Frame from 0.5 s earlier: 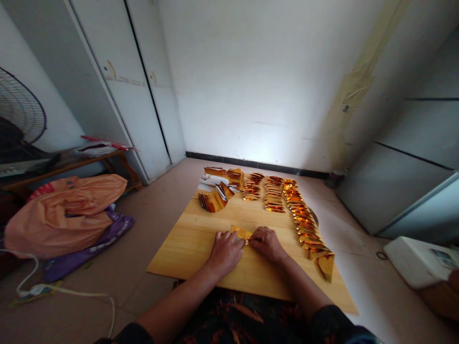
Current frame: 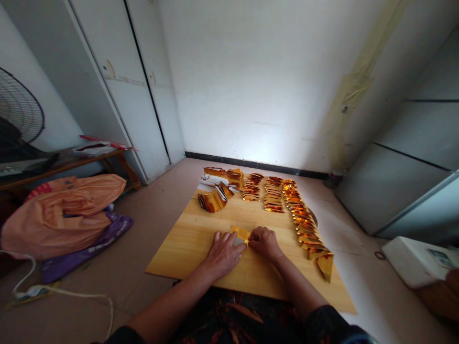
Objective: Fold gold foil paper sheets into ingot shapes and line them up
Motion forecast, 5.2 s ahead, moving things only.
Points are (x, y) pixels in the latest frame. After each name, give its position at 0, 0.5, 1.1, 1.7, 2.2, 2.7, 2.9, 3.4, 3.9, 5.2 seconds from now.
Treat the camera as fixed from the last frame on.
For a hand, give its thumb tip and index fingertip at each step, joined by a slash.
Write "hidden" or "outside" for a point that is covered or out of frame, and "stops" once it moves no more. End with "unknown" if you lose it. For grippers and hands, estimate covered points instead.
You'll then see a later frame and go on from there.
gold foil paper sheet: (242, 237) (242, 235) (243, 234) (243, 234) (243, 233) (242, 233) (242, 232) (242, 233) (241, 233) (240, 226)
left hand: (239, 254)/(246, 246) (242, 249)/(243, 247) (240, 238)/(240, 243) (238, 246)/(242, 247) (239, 244)/(240, 245) (238, 242)/(240, 246) (235, 244)/(242, 245) (232, 245)/(241, 242) (234, 246)/(243, 244) (241, 247)/(245, 243)
right hand: (252, 241)/(251, 242) (255, 242)/(248, 241) (245, 247)/(241, 246) (245, 247)/(242, 245) (243, 241)/(243, 245) (245, 240)/(245, 244) (245, 237)/(247, 242) (247, 236)/(247, 240) (247, 236)/(247, 240) (249, 228)/(250, 230)

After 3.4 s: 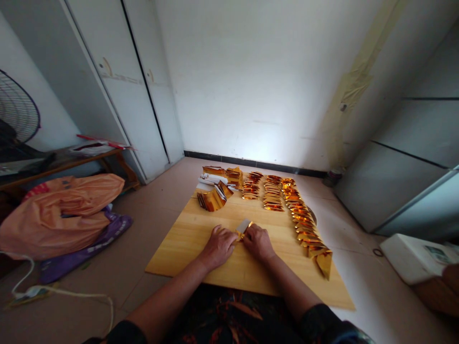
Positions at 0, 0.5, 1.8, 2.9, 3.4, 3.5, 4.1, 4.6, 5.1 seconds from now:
gold foil paper sheet: (241, 231) (241, 231) (240, 224) (244, 228) (237, 238) (236, 239) (235, 239) (237, 238) (241, 233)
left hand: (232, 244)/(240, 240) (233, 245)/(242, 243) (241, 245)/(244, 241) (241, 236)/(243, 237) (239, 233)/(241, 235) (239, 233)/(240, 235) (234, 229)/(234, 232) stops
right hand: (247, 235)/(247, 239) (247, 235)/(247, 239) (249, 227)/(249, 229) (251, 232)/(243, 226) (254, 241)/(247, 238) (247, 249)/(239, 243) (250, 240)/(251, 244) (236, 259)/(231, 251) (247, 245)/(248, 245)

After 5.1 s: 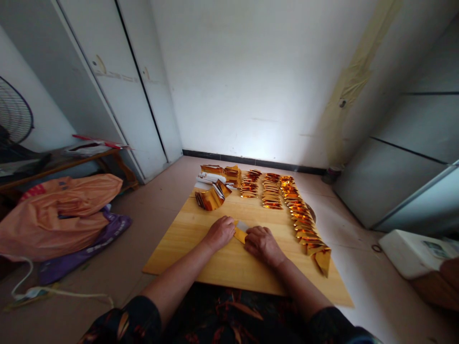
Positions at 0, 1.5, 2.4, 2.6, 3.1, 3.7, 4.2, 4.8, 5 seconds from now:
left hand: (234, 229)/(232, 233) (235, 239)/(235, 239) (233, 239)/(239, 239) (233, 240)/(239, 239) (235, 240)/(238, 240) (234, 235)/(234, 236) (232, 236)/(232, 238) (234, 239)/(232, 238) (234, 241)/(232, 238)
right hand: (246, 244)/(246, 244) (245, 234)/(245, 236) (247, 232)/(247, 235) (249, 233)/(247, 235) (250, 233)/(244, 233) (244, 246)/(240, 241) (241, 241)/(239, 239) stops

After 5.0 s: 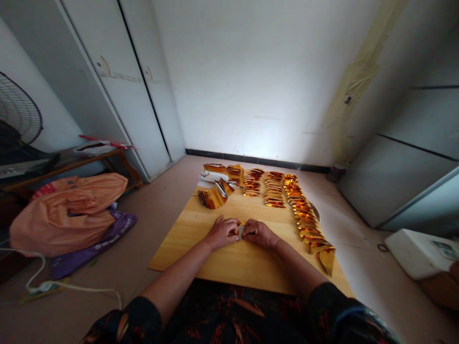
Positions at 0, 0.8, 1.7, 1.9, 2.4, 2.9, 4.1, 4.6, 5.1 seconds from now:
gold foil paper sheet: (240, 231) (240, 232) (243, 229) (244, 230) (245, 228) (245, 228) (246, 226) stops
left hand: (237, 239)/(235, 236) (237, 238)/(240, 236) (238, 241)/(244, 236) (237, 241)/(244, 236) (241, 236)/(248, 234) (240, 232)/(244, 228) (240, 232)/(245, 225) (237, 223)/(245, 213) (237, 221)/(245, 211)
right hand: (244, 238)/(241, 239) (244, 234)/(243, 234) (253, 231)/(246, 232) (253, 231)/(248, 232) (249, 238)/(247, 240) (247, 235)/(249, 237) (251, 232)/(250, 233) (257, 226)/(254, 226) (256, 225)/(255, 228)

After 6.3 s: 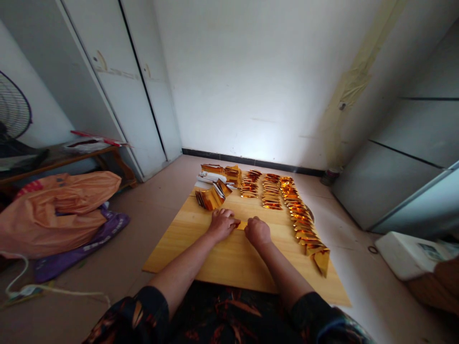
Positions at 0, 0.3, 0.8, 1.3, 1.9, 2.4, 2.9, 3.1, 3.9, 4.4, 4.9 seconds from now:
left hand: (236, 224)/(241, 223) (236, 224)/(240, 225) (237, 225)/(240, 224) (234, 225)/(241, 225) (233, 224)/(240, 224) (231, 225)/(234, 224) (230, 225)/(229, 224) (230, 225)/(230, 224) (237, 226)/(240, 226) (238, 222)/(235, 207) (239, 224)/(233, 205)
right hand: (249, 227)/(248, 227) (246, 226)/(244, 227) (242, 227)/(244, 227) (257, 232)/(252, 231) (257, 228)/(252, 226) (249, 227)/(246, 227) (237, 227)/(243, 222) (242, 228)/(244, 228) (248, 231)/(247, 227) (247, 224)/(245, 226) (246, 223)/(245, 225)

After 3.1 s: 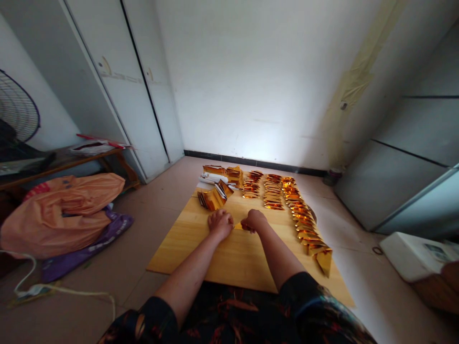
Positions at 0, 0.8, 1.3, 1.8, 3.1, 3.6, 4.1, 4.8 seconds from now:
gold foil paper sheet: (239, 226) (244, 225) (243, 221) (243, 219) (243, 220) (243, 221) (244, 221) (259, 220)
left hand: (232, 226)/(232, 224) (238, 226)/(241, 226) (240, 222)/(237, 208) (241, 224)/(235, 205) (241, 224)/(242, 214) (240, 224)/(241, 215) (239, 221)/(239, 214) (241, 227)/(241, 214)
right hand: (243, 228)/(246, 228) (250, 231)/(248, 227) (249, 224)/(247, 226) (248, 223)/(247, 226) (250, 223)/(248, 224) (248, 225)/(247, 225) (251, 228)/(249, 226) (269, 221)/(267, 224)

